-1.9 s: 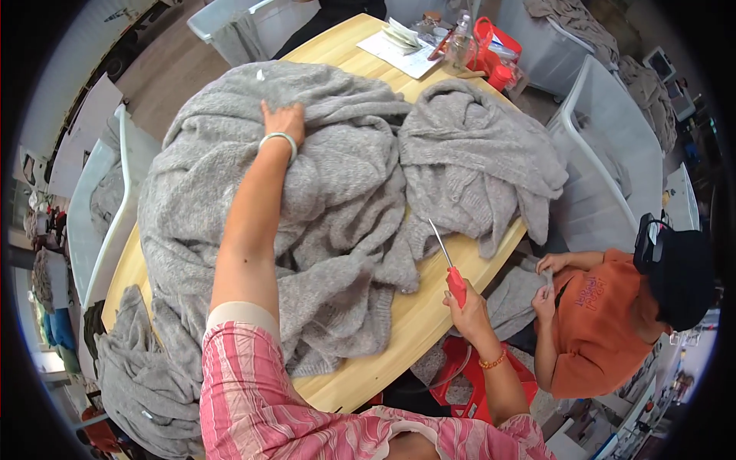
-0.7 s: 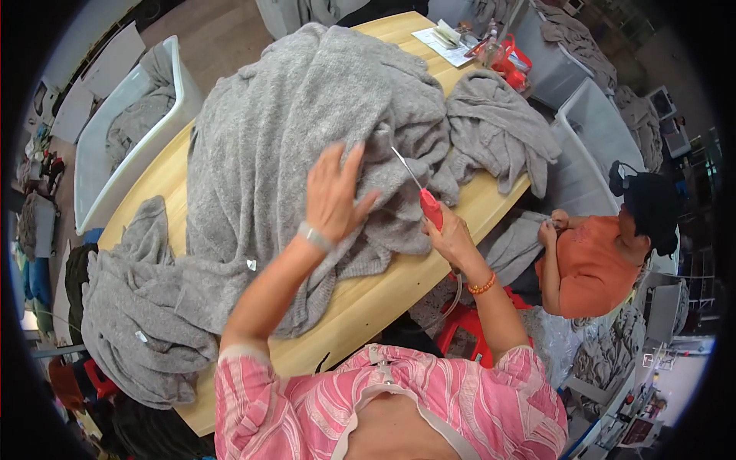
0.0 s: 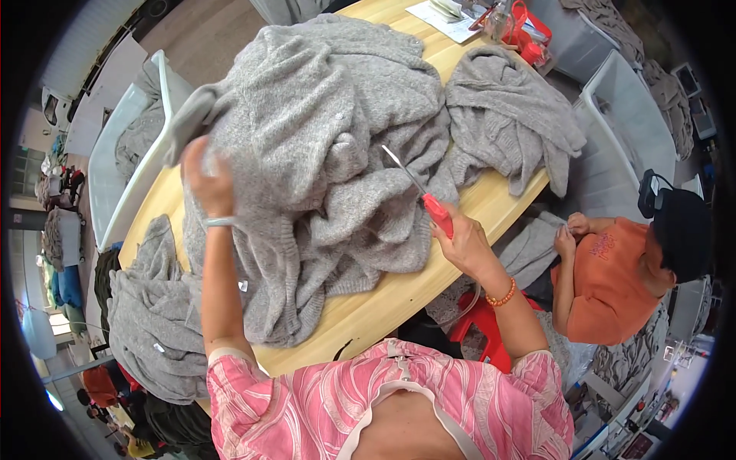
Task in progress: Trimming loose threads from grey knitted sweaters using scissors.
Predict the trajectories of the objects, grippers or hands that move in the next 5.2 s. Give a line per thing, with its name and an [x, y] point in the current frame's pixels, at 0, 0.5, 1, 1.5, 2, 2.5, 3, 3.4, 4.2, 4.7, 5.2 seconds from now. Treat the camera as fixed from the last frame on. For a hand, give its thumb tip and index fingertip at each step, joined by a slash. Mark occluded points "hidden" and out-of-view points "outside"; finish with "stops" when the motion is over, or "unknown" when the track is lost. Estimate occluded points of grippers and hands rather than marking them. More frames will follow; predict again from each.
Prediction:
red air blow gun with metal nozzle: [437, 213] [396, 198] [394, 218] [402, 192] [403, 208] [385, 245] [390, 220] [393, 261] [284, 252] [361, 251] [367, 307]
grey knitted sweater: [293, 138] [282, 134] [279, 149] [276, 148] [279, 147] [270, 154] [272, 179] [263, 225] [216, 281] [280, 233] [256, 242]
left hand: [216, 155]/[204, 145] [322, 147]/[324, 124] [314, 187]/[314, 162] [315, 129]/[313, 128] [315, 167]/[292, 146] [299, 170]/[303, 166] [321, 182]/[325, 174] [294, 289]/[290, 282] [148, 270]/[138, 253] [288, 297]/[292, 291] [268, 305]/[274, 287]
right hand: [436, 225]/[437, 203] [408, 215]/[412, 195] [405, 240]/[407, 220] [408, 213]/[411, 191] [405, 224]/[405, 204] [399, 256]/[400, 236] [399, 241]/[403, 220] [387, 279]/[395, 267] [290, 284]/[302, 284] [364, 265]/[372, 256] [377, 313]/[373, 304]

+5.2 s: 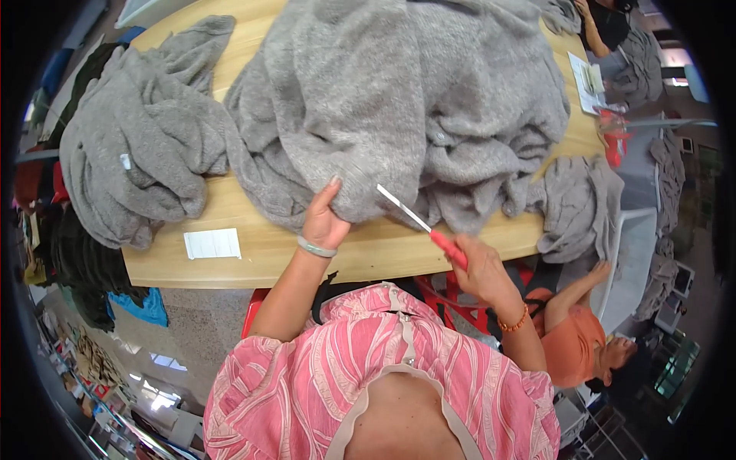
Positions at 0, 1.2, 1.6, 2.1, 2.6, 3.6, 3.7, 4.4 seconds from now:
red air blow gun with metal nozzle: [446, 246] [441, 168] [460, 216] [454, 209] [447, 208] hidden hidden [603, 215]
grey knitted sweater: [374, 109] [404, 87] [401, 77] [404, 78] [386, 75] [422, 135] [435, 143] [604, 184]
left hand: [333, 178]/[344, 164] [357, 128]/[366, 126] [356, 129]/[367, 121] [341, 126]/[355, 117] [364, 159]/[319, 139] [293, 263]/[300, 227] [324, 280]/[343, 245] [497, 146]/[512, 122]
right hand: [452, 257]/[455, 247] [431, 195]/[436, 182] [463, 230]/[471, 223] [458, 225]/[468, 220] [451, 221]/[457, 213] [425, 169]/[403, 160] [471, 160]/[453, 144] [577, 215]/[582, 211]

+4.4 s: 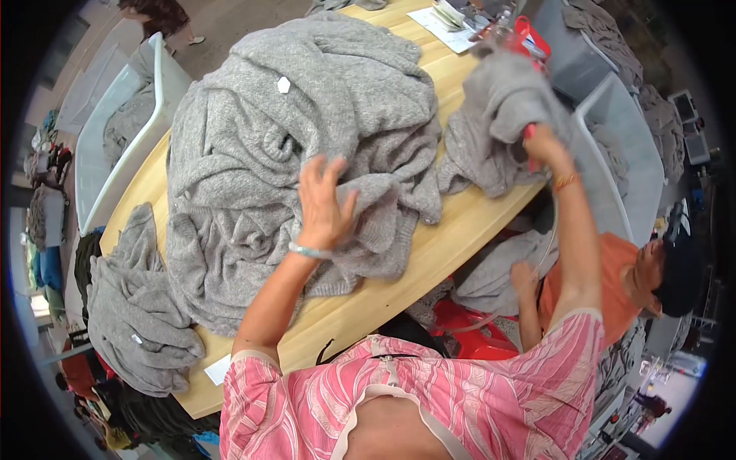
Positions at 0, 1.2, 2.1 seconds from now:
red air blow gun with metal nozzle: [530, 140] [346, 190] [297, 217]
grey knitted sweater: [299, 132] [188, 257] [244, 207]
left hand: [338, 194]/[329, 166] [248, 301]/[245, 285] [212, 196]/[208, 186]
right hand: [501, 166]/[507, 156] [340, 210]/[346, 195] [318, 229]/[307, 210]

